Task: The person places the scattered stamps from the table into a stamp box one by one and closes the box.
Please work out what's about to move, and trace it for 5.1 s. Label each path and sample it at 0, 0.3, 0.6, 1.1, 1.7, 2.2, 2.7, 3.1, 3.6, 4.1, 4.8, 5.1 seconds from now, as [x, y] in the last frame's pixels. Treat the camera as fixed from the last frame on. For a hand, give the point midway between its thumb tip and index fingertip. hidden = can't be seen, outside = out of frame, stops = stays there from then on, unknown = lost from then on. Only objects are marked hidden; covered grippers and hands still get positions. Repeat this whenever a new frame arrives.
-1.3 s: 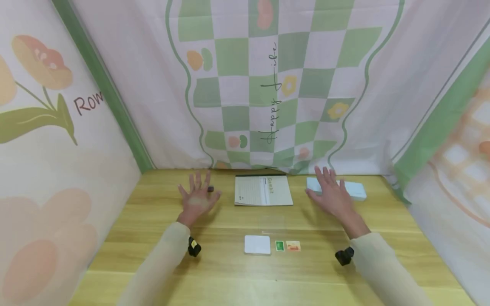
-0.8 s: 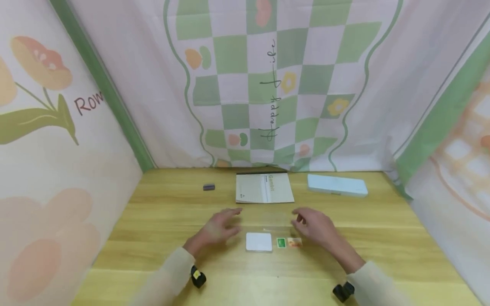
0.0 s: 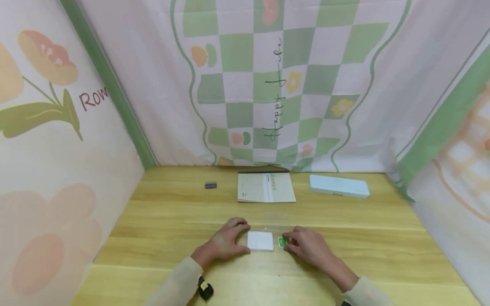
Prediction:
green stamp: [283, 242] [283, 242] [283, 242] [283, 243] [261, 237] [254, 237] stops
right hand: [293, 242] [293, 243] [293, 243] [293, 243] [273, 237] [264, 236] [263, 238] [262, 240] [262, 243] [262, 242] [274, 228] [297, 228]

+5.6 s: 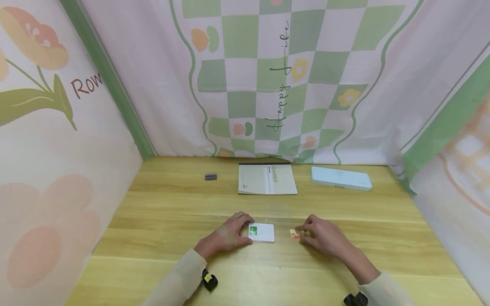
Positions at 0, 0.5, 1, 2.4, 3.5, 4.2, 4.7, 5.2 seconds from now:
orange stamp: [296, 234] [296, 234] [296, 234] [296, 234] [294, 233] [296, 234] [294, 235] [271, 225]
right hand: [308, 235] [310, 234] [311, 233] [310, 234] [309, 235] [310, 236] [307, 236] [285, 227]

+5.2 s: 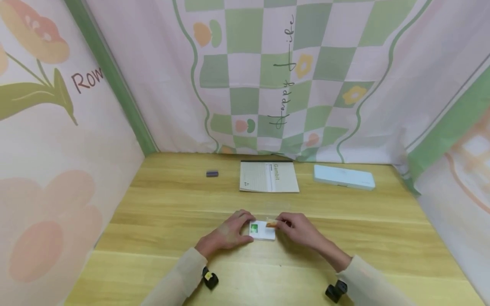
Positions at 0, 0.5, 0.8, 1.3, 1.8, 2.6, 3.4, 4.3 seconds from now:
clear plastic box lid: [278, 209] [278, 209] [278, 209] [278, 209] [278, 209] [278, 209] [277, 209] [262, 224]
right hand: [286, 226] [281, 227] [281, 227] [280, 226] [281, 227] [284, 219] [290, 210] [278, 224]

